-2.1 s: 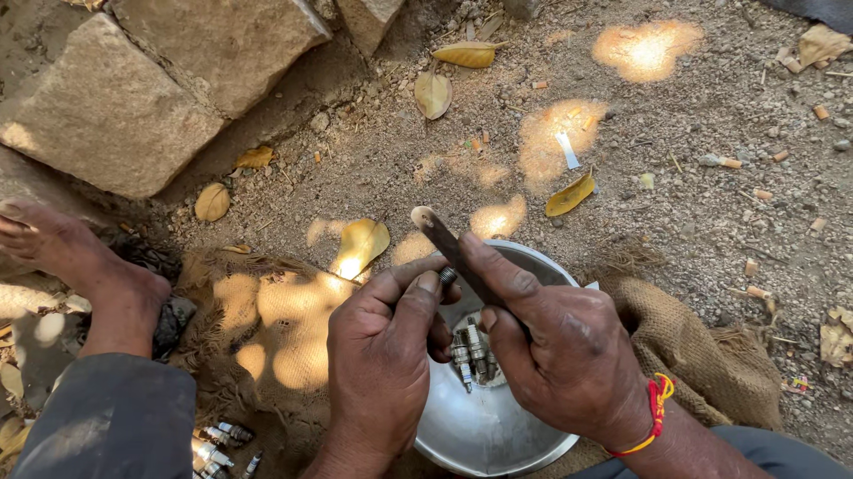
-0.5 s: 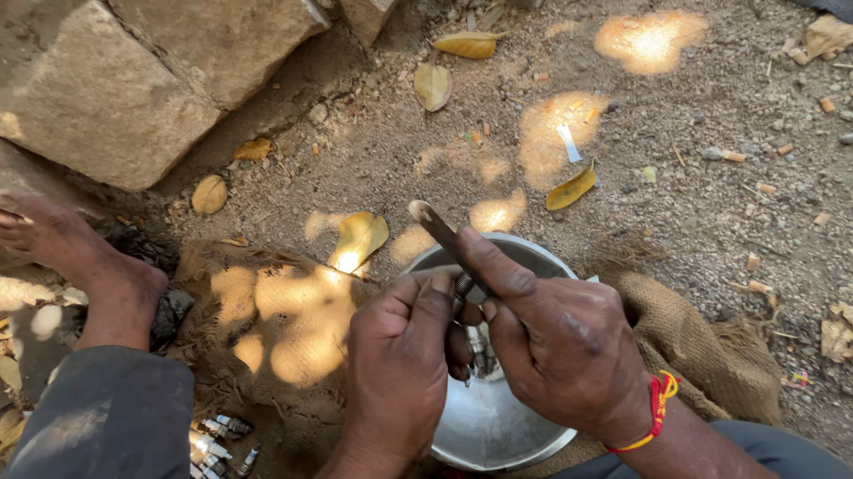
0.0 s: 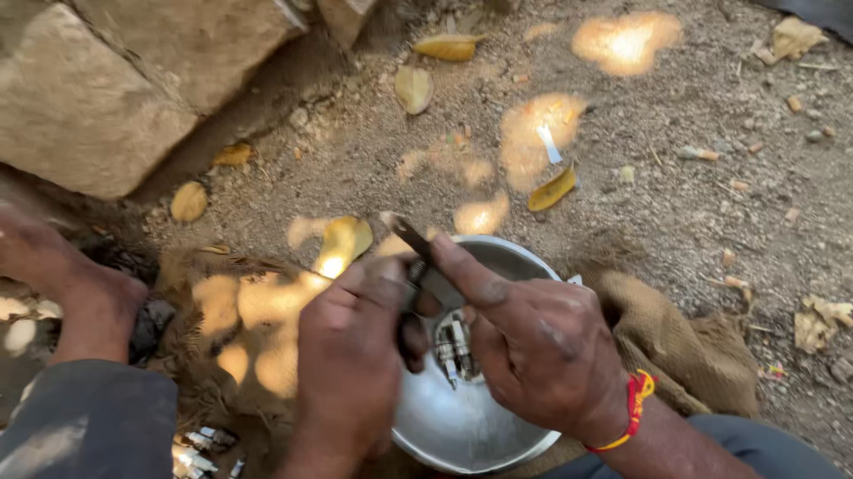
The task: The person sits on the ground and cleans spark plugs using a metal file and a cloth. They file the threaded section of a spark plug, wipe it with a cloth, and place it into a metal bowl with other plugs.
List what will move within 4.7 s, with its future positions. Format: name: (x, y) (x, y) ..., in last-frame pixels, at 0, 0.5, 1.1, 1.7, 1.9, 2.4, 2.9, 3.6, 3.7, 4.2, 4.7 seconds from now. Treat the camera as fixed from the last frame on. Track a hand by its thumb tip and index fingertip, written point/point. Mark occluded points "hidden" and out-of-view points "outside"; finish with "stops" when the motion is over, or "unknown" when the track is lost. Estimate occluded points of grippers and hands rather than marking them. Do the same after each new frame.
flat metal file: (429, 257) (471, 239) (448, 252) (441, 257) (441, 250) (439, 260) (432, 244) (431, 255) (434, 255) (428, 253) (461, 243)
spark plug: (414, 277) (416, 272) (431, 272) (430, 272) (439, 281) (415, 278) (414, 259) (393, 278) (402, 282) (361, 237) (409, 267)
left hand: (399, 268)/(431, 281) (415, 284)/(429, 262) (414, 279)/(445, 266) (419, 278)/(444, 265) (428, 286)/(444, 270) (430, 285)/(439, 268) (408, 270)/(429, 262) (416, 286)/(431, 261) (425, 289)/(439, 264) (348, 252)/(377, 228) (408, 276)/(417, 257)
right hand: (480, 306)/(450, 232) (492, 286)/(481, 202) (482, 299)/(462, 219) (479, 304)/(452, 225) (481, 301)/(455, 223) (484, 307)/(455, 231) (483, 299)/(455, 226) (479, 306)/(446, 234) (481, 306)/(449, 232) (486, 305)/(445, 231) (492, 294)/(476, 214)

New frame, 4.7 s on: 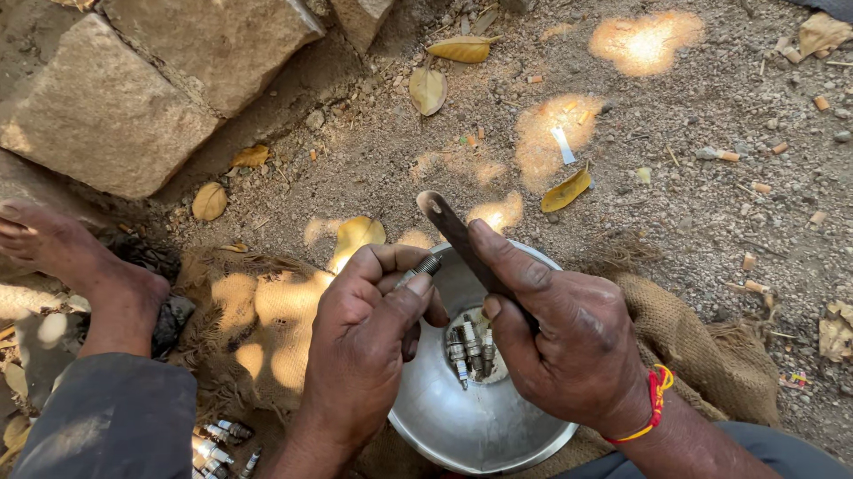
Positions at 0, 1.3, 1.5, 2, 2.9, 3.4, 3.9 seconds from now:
flat metal file: (469, 249) (459, 258) (454, 260) (439, 261) (457, 258) stops
spark plug: (418, 271) (460, 293) (436, 273) (393, 254) (430, 270) (434, 271) (467, 297)
left hand: (417, 281)/(426, 262) (438, 280)/(455, 277) (438, 284)/(453, 280) (371, 258)/(395, 248) (418, 275)/(431, 268) (427, 280)/(440, 273) (441, 287)/(449, 282)
right hand: (499, 299)/(483, 220) (492, 301)/(469, 226) (498, 303)/(473, 233) (491, 312)/(456, 245) (492, 303)/(473, 229) stops

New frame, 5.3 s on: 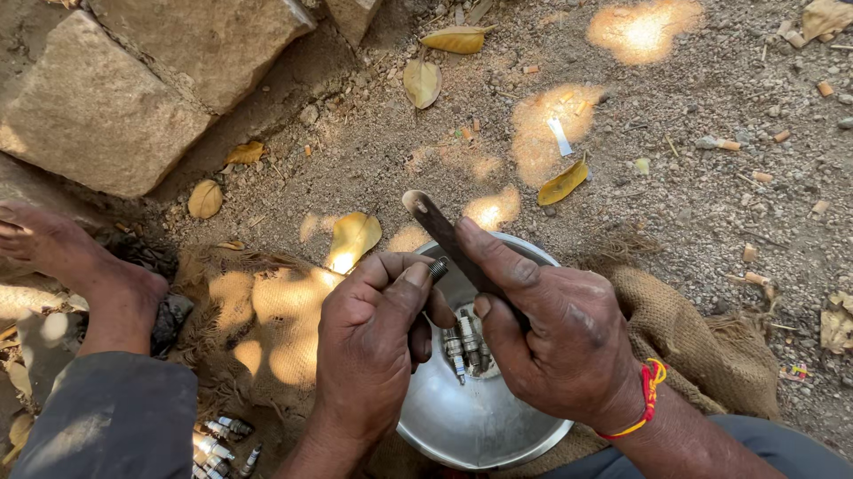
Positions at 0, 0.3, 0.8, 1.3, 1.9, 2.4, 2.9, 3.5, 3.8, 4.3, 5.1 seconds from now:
flat metal file: (456, 249) (451, 251) (456, 247) (451, 250) (447, 246) (462, 245) (455, 251) (456, 246) (451, 251) (458, 249) (471, 241)
spark plug: (433, 273) (439, 274) (432, 298) (438, 270) (370, 263) (420, 265) (417, 268) (422, 287) (417, 268) (454, 282) (427, 270)
left hand: (415, 269)/(436, 273) (419, 268)/(446, 275) (452, 286)/(448, 281) (433, 273)/(442, 277) (347, 238)/(383, 244) (420, 275)/(431, 260) (424, 275)/(432, 260) (446, 289)/(442, 261) (424, 278)/(434, 264) (433, 285)/(449, 281) (429, 275)/(438, 251)
right hand: (491, 297)/(473, 219) (487, 298)/(464, 220) (490, 295)/(471, 217) (489, 292)/(466, 217) (490, 295)/(462, 221) (497, 290)/(478, 212) (488, 294)/(470, 219) (491, 290)/(472, 215) (490, 295)/(467, 220) (494, 287)/(470, 219) (497, 285)/(486, 205)

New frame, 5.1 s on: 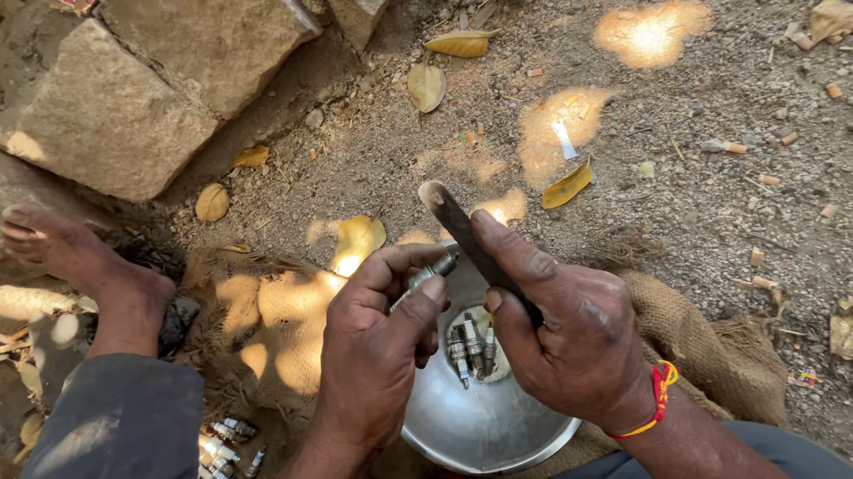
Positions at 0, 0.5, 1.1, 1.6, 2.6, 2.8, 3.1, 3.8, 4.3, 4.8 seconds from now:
flat metal file: (473, 246) (462, 253) (461, 251) (458, 251) (455, 253) (455, 254) (452, 251) (449, 253) (471, 246) (460, 253)
spark plug: (429, 275) (421, 287) (421, 289) (418, 288) (417, 287) (417, 287) (413, 294) (385, 253) (424, 278) (419, 289)
left hand: (432, 280)/(441, 256) (447, 291)/(442, 261) (450, 294)/(439, 266) (448, 290)/(435, 264) (446, 290)/(432, 265) (446, 291)/(434, 270) (443, 287)/(429, 269) (374, 252)/(394, 252) (437, 287)/(434, 263) (445, 290)/(434, 266)
right hand: (499, 290)/(487, 211) (495, 298)/(477, 219) (491, 299)/(476, 218) (490, 299)/(472, 219) (489, 300)/(470, 222) (491, 299)/(469, 221) (489, 299)/(469, 221) (486, 298)/(456, 225) (499, 291)/(482, 212) (493, 298)/(473, 219)

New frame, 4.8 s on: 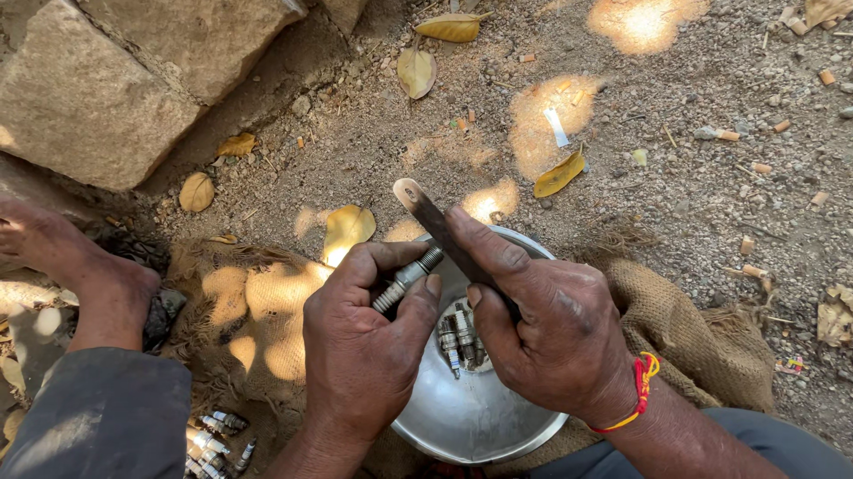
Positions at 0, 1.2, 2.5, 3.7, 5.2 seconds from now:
flat metal file: (449, 241) (432, 245) (444, 242) (447, 238) (463, 231)
spark plug: (408, 278) (390, 242) (421, 270) (424, 289) (416, 266)
left hand: (434, 280)/(423, 255) (378, 256)/(396, 244) (429, 275)/(437, 263) (436, 278)/(438, 264) (418, 271)/(427, 252)
right hand: (483, 288)/(462, 206) (476, 289)/(446, 214) (481, 286)/(453, 208) (484, 282)/(456, 205) (488, 275)/(472, 195)

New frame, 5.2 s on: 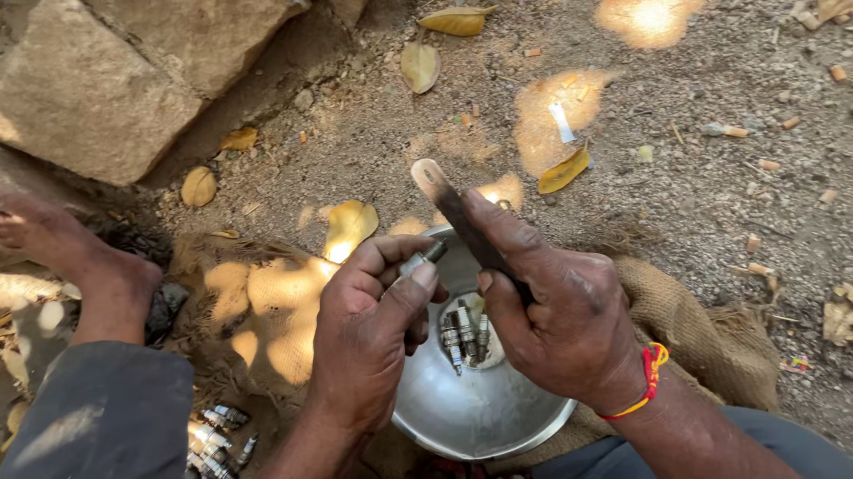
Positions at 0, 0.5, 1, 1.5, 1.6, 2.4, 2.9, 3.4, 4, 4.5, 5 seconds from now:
flat metal file: (467, 228) (457, 232) (450, 236) (455, 232) (449, 234) (428, 245) (472, 226) (461, 232) (452, 235) stops
spark plug: (418, 262) (423, 260) (412, 271) (434, 287) (412, 275) (368, 231) (433, 258) (418, 269) (420, 268) (417, 272) (408, 276)
left hand: (420, 267)/(429, 249) (424, 267)/(431, 255) (432, 269)/(431, 250) (454, 282)/(444, 261) (441, 274)/(434, 254) (354, 238)/(375, 242) (411, 264)/(427, 252) (433, 272)/(430, 251) stops
right hand: (491, 272)/(476, 191) (488, 279)/(468, 197) (485, 284)/(459, 201) (487, 277)/(463, 197) (485, 281)/(460, 201) (476, 290)/(442, 216) (495, 269)/(478, 187) (491, 277)/(469, 195) (482, 281)/(461, 199) (485, 280)/(459, 200) (483, 282)/(455, 203)

